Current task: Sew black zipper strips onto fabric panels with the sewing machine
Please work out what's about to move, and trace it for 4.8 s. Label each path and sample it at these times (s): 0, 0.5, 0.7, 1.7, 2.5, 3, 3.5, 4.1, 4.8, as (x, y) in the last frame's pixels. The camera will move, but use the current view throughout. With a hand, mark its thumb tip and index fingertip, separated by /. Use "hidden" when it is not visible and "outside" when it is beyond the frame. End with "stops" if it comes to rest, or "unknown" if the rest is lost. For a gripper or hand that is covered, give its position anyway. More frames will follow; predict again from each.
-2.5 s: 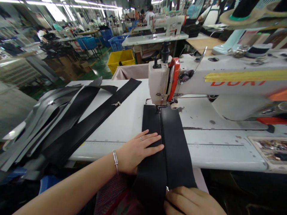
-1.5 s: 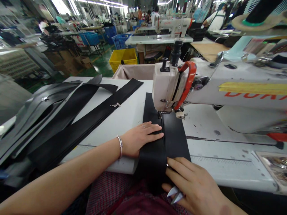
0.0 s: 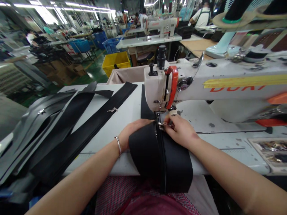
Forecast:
black fabric panel with centre zipper: (161, 146) (163, 148) (163, 148) (162, 139) (152, 119) (148, 114) (147, 110) (148, 111) (146, 108)
left hand: (150, 139)/(156, 126) (149, 153)/(165, 142) (149, 152)/(165, 143) (149, 153)/(162, 136) (151, 154)/(163, 135) (157, 146)/(162, 133) (156, 134)/(159, 128) (159, 130)/(159, 129) (156, 126)/(158, 122)
right hand: (164, 126)/(165, 124) (165, 129)/(166, 129) (163, 119)/(167, 120) (167, 133)/(161, 129) (167, 133)/(160, 129) (166, 132)/(160, 128) (166, 131)/(161, 129) (166, 132)/(162, 129) (166, 128)/(160, 120)

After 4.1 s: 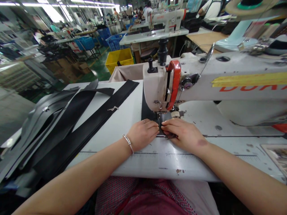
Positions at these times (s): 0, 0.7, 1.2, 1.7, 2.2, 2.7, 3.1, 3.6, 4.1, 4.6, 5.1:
black fabric panel with centre zipper: (148, 110) (147, 108) (149, 109) (148, 109) (143, 103) stops
black fabric panel with zipper edge: (92, 125) (92, 125) (92, 125) (92, 125) (116, 171) (171, 170) (178, 169) (176, 175) (180, 169) (181, 165) (180, 162)
plain black fabric panel: (70, 118) (70, 118) (70, 118) (70, 118) (70, 118) (70, 118) (72, 122) (127, 153) (139, 150) (152, 159) (153, 160)
small thread snips: hidden hidden hidden hidden (134, 187) (151, 172) (162, 161) (174, 150) (173, 145) (173, 140) (173, 140)
left hand: (159, 131)/(160, 130) (157, 127)/(159, 122) (156, 126)/(160, 122) (155, 128)/(160, 122) (128, 142)/(129, 133) (91, 132)/(94, 125) (76, 136)/(71, 138) (112, 179)/(129, 168) (139, 127)/(147, 120) (149, 144)/(163, 135) (149, 138)/(162, 130)
right hand: (168, 133)/(163, 130) (168, 129)/(161, 120) (167, 128)/(160, 120) (165, 128)/(160, 116) (135, 183)/(126, 165) (173, 142)/(175, 128) (174, 180)/(168, 160) (170, 145)/(166, 135) (166, 137)/(160, 125) (169, 140)/(163, 128) (168, 139)/(163, 128)

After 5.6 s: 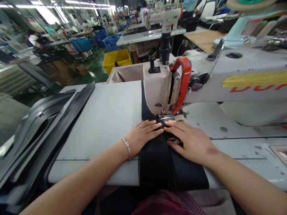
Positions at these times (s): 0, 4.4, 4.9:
black fabric panel with zipper edge: (186, 170) outside (192, 206)
plain black fabric panel: (155, 164) hidden (154, 177)
right hand: (171, 141)/(165, 130) outside unknown

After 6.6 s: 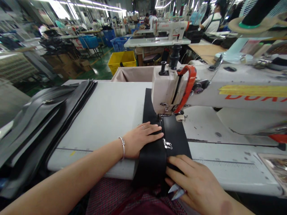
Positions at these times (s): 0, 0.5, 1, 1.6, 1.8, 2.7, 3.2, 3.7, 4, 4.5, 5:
black fabric panel with zipper edge: (176, 143) (176, 142) (178, 153) (177, 152) (178, 154) (172, 131) (169, 121) stops
plain black fabric panel: (152, 149) (152, 146) (151, 153) (152, 151) (151, 152) (152, 128) (151, 118) (149, 112) stops
small thread snips: (177, 191) (175, 184) hidden hidden hidden (171, 139) hidden hidden hidden hidden hidden
left hand: (147, 153)/(164, 136) (148, 150)/(163, 132) (152, 155)/(167, 143) (152, 155)/(168, 144) (151, 154)/(165, 138) (149, 152)/(164, 137) (158, 154)/(165, 136) (159, 150)/(164, 133) (159, 138)/(162, 131) (161, 130)/(161, 130) (162, 130)/(161, 130)
right hand: (172, 180)/(165, 172) (171, 172)/(164, 168) (170, 132)/(170, 131) (168, 114)/(168, 112) (167, 131)/(163, 126) (169, 135)/(163, 130) (169, 135)/(162, 130) (169, 134)/(163, 130) (170, 135)/(164, 133) stops

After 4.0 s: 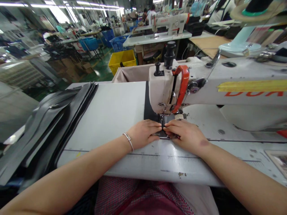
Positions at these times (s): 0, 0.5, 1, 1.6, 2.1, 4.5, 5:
black fabric panel with zipper edge: (169, 119) (171, 119) (169, 119) (169, 119) (168, 115) (170, 107) (170, 107)
left hand: (160, 138)/(163, 130) (162, 129)/(161, 130) (163, 129)/(162, 129) (160, 135)/(163, 132) (159, 128)/(161, 124) unknown
right hand: (171, 134)/(165, 132) (170, 134)/(165, 133) (170, 135)/(165, 133) (170, 134)/(164, 131) (170, 130)/(165, 124) outside unknown

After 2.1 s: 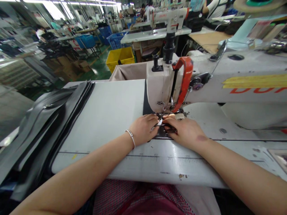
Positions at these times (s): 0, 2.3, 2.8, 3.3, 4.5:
black fabric panel with zipper edge: (168, 113) (169, 105) (169, 105) (169, 105) hidden
plain black fabric panel: hidden hidden hidden (134, 166) (149, 159)
narrow black zipper strip: hidden outside outside (257, 200) (173, 167)
right hand: (170, 129)/(165, 123) outside unknown

